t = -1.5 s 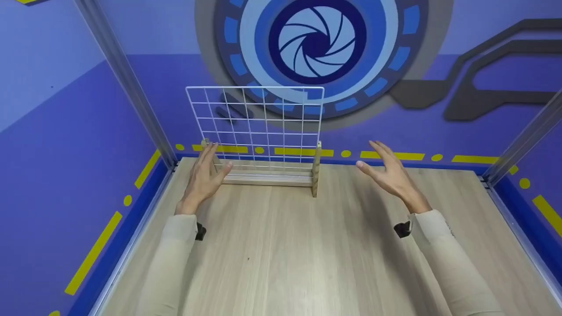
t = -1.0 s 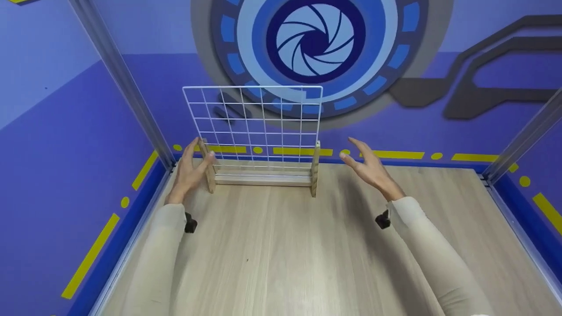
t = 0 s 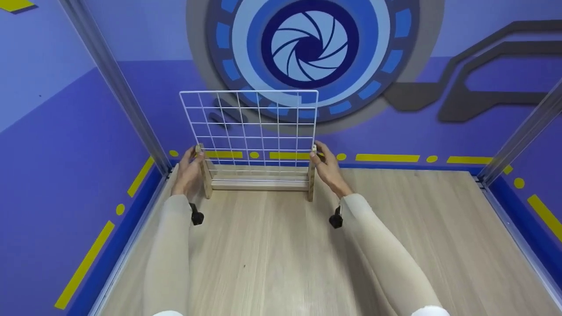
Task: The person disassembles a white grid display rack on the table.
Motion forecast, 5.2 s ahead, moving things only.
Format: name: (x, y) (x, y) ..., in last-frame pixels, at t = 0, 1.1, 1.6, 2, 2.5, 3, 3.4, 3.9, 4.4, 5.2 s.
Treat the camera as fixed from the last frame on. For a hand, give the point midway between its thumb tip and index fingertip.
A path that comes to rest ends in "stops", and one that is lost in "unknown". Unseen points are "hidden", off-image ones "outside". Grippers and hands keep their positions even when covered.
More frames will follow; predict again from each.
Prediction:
white wire grid panel: (254, 143) (264, 145) (275, 146) (284, 147) (296, 147) (310, 148) (321, 149) (331, 150) (346, 152) (373, 160)
wooden rack stand: (259, 185) (268, 187) (278, 189) (285, 190) (295, 190) (306, 192) (316, 193) (323, 194) (335, 196) (357, 203)
left hand: (202, 153) (212, 156) (222, 156) (230, 156) (242, 157) (253, 156) (263, 155) (272, 155) (285, 155) (310, 155)
right hand: (315, 150) (327, 155) (339, 157) (347, 157) (360, 158) (373, 161) (386, 163) (395, 164) (410, 169) (440, 187)

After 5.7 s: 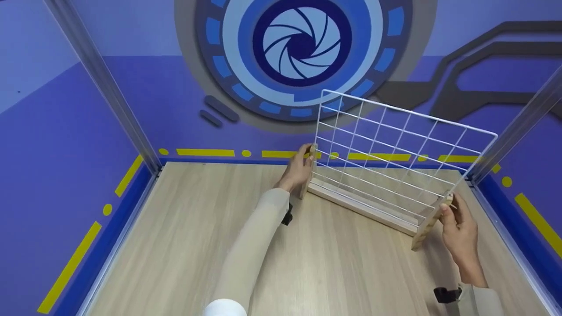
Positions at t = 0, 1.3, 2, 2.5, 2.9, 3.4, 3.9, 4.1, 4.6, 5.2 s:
white wire grid panel: (382, 166) (399, 171) stops
wooden rack stand: (362, 207) (374, 213) stops
left hand: (316, 154) (334, 151) (333, 155) (359, 166) (381, 172) (399, 172) (404, 172) (409, 175) (419, 180) (417, 179)
right hand: (449, 199) (464, 218) stops

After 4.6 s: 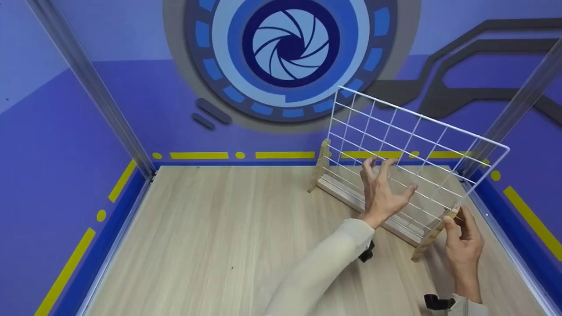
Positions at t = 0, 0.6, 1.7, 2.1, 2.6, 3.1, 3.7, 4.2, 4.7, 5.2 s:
white wire grid panel: (391, 168) (391, 167) (392, 164) (395, 160) (397, 153) (400, 148) (404, 144) (408, 139) (408, 137) (404, 126)
left hand: (410, 176) (408, 176) (411, 169) (413, 166) (415, 159) (417, 156) (421, 153) (424, 150) (425, 147) (423, 136)

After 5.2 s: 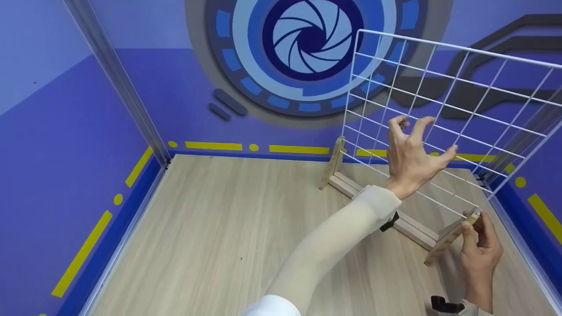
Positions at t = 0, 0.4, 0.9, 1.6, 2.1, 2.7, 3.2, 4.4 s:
white wire grid panel: (427, 126) (433, 121) (438, 121) (446, 120) (432, 117) (401, 114) (377, 111) (339, 116)
left hand: (447, 137) (455, 135) (459, 135) (466, 136) (451, 132) (420, 126) (395, 124) (358, 124)

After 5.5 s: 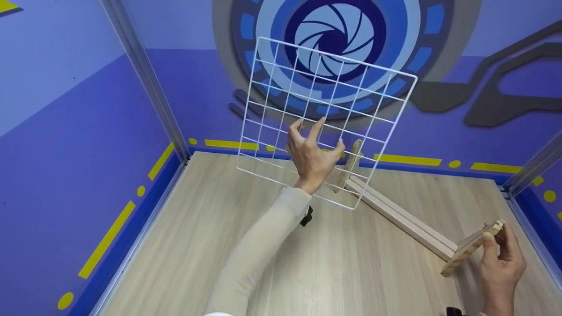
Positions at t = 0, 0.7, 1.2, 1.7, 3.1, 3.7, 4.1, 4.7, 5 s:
white wire grid panel: (316, 126) (293, 142) (284, 147) (274, 155) (258, 169) (255, 176) (255, 178) (255, 183) (255, 183)
left hand: (336, 133) (312, 142) (305, 146) (295, 153) (280, 164) (276, 171) (277, 175) (275, 178) (276, 179)

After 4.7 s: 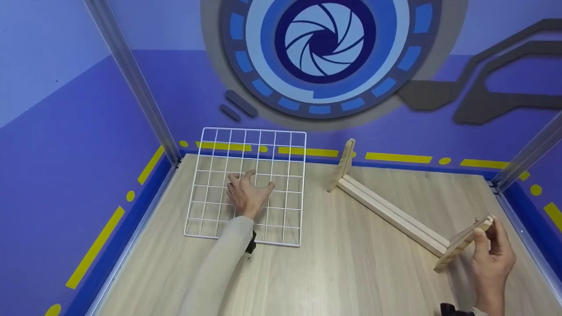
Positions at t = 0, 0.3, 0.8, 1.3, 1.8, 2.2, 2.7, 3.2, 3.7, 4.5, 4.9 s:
white wire grid panel: (248, 184) (248, 185) (249, 186) (249, 188) (249, 189) (250, 191) (249, 192) (249, 193) (250, 194) stops
left hand: (268, 180) (269, 181) (270, 182) (269, 183) (270, 185) (269, 186) (270, 188) (270, 188) (272, 191) stops

